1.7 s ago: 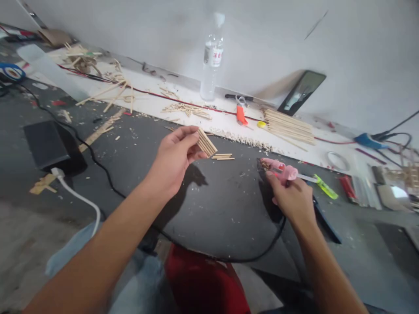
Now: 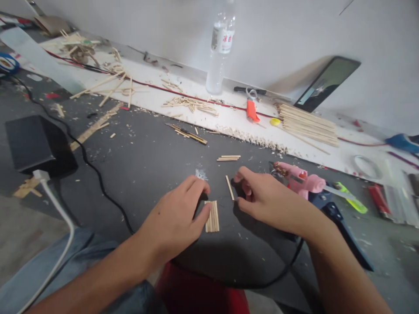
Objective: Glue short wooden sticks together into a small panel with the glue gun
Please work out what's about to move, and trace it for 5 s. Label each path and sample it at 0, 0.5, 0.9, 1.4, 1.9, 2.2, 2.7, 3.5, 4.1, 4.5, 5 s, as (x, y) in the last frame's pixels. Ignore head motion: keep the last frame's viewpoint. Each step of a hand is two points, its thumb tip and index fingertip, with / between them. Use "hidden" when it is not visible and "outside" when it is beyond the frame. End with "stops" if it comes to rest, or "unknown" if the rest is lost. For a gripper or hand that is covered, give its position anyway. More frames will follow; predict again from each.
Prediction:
short wooden stick: (230, 188) (229, 190) (225, 213) (221, 212) (220, 212) (218, 212) (220, 215) (218, 212) (217, 208) (220, 214) (220, 214)
left hand: (207, 204)/(208, 200) (204, 224)/(216, 215) (209, 228)/(214, 224) (206, 228)/(217, 219) (208, 229)/(217, 222) (208, 229)/(217, 221) (211, 229)/(219, 222) (209, 228)/(218, 223) (209, 227)/(219, 214) (208, 229)/(220, 220) (210, 231)/(221, 217)
right hand: (242, 196)/(237, 188) (237, 200)/(224, 184) (233, 223)/(226, 207) (226, 217)/(221, 204) (227, 219)/(220, 202) (226, 218)/(219, 202) (219, 216)/(212, 197) (223, 219)/(217, 203) (223, 220)/(216, 205) (229, 224)/(219, 205) (225, 220)/(219, 210)

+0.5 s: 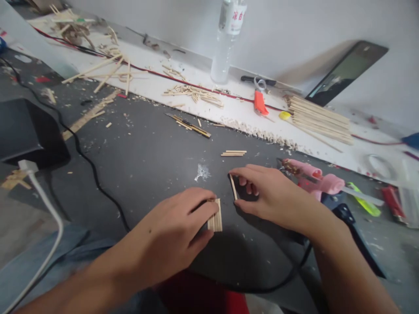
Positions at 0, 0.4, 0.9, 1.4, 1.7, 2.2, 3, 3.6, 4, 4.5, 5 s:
short wooden stick: (234, 188) (228, 212) (225, 211) (223, 211) (222, 211) (223, 214) (221, 211) (220, 207) (223, 214) stops
left hand: (206, 224)/(220, 215) (211, 228)/(217, 224) (208, 228)/(220, 219) (210, 229)/(220, 222) (210, 229)/(220, 221) (213, 229)/(223, 222) (212, 228)/(221, 223) (211, 228)/(222, 214) (210, 229)/(223, 220) (212, 231)/(225, 217) (214, 229)/(224, 221)
right hand: (242, 199)/(228, 181) (236, 222)/(230, 206) (230, 216)/(225, 202) (231, 219)/(224, 200) (230, 218)/(222, 201) (222, 215)/(215, 195) (227, 219)/(220, 202) (226, 220)/(219, 203) (233, 224)/(223, 204) (229, 219)/(222, 209) (228, 223)/(224, 214)

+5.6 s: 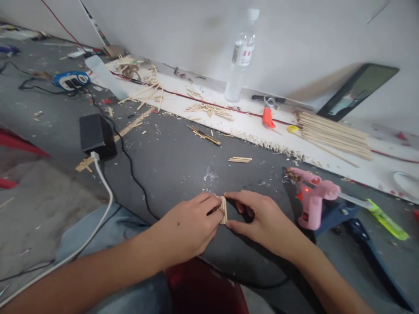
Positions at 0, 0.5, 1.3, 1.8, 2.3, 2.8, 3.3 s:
small wooden stick panel: (222, 210) (223, 215) (241, 230) (379, 298) (317, 288) (297, 266) (272, 241)
left hand: (218, 223)/(226, 218) (221, 226)/(223, 229) (221, 251)/(228, 215) outside unknown
right hand: (229, 219)/(223, 201) (234, 225)/(224, 204) (253, 221)/(297, 244) outside/(360, 281) (310, 280)/(308, 284) (312, 279)/(295, 253) (291, 242)/(283, 226)

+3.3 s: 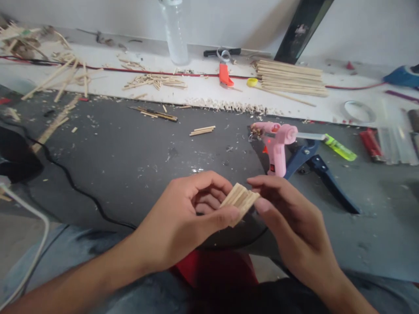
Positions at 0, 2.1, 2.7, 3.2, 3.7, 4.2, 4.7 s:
small wooden stick panel: (238, 204) (258, 226) (267, 235) (268, 237) (257, 214) (239, 204) (248, 207)
lime green lighter: (340, 148) (344, 244) hidden hidden (326, 227) (306, 229) (296, 219)
left hand: (244, 213)/(239, 200) (255, 206)/(260, 209) (259, 214)/(257, 209) (240, 264)/(260, 192) (253, 260)/(254, 178) unknown
right hand: (257, 198)/(249, 185) outside/(259, 179) outside/(274, 187) outside/(270, 189) unknown

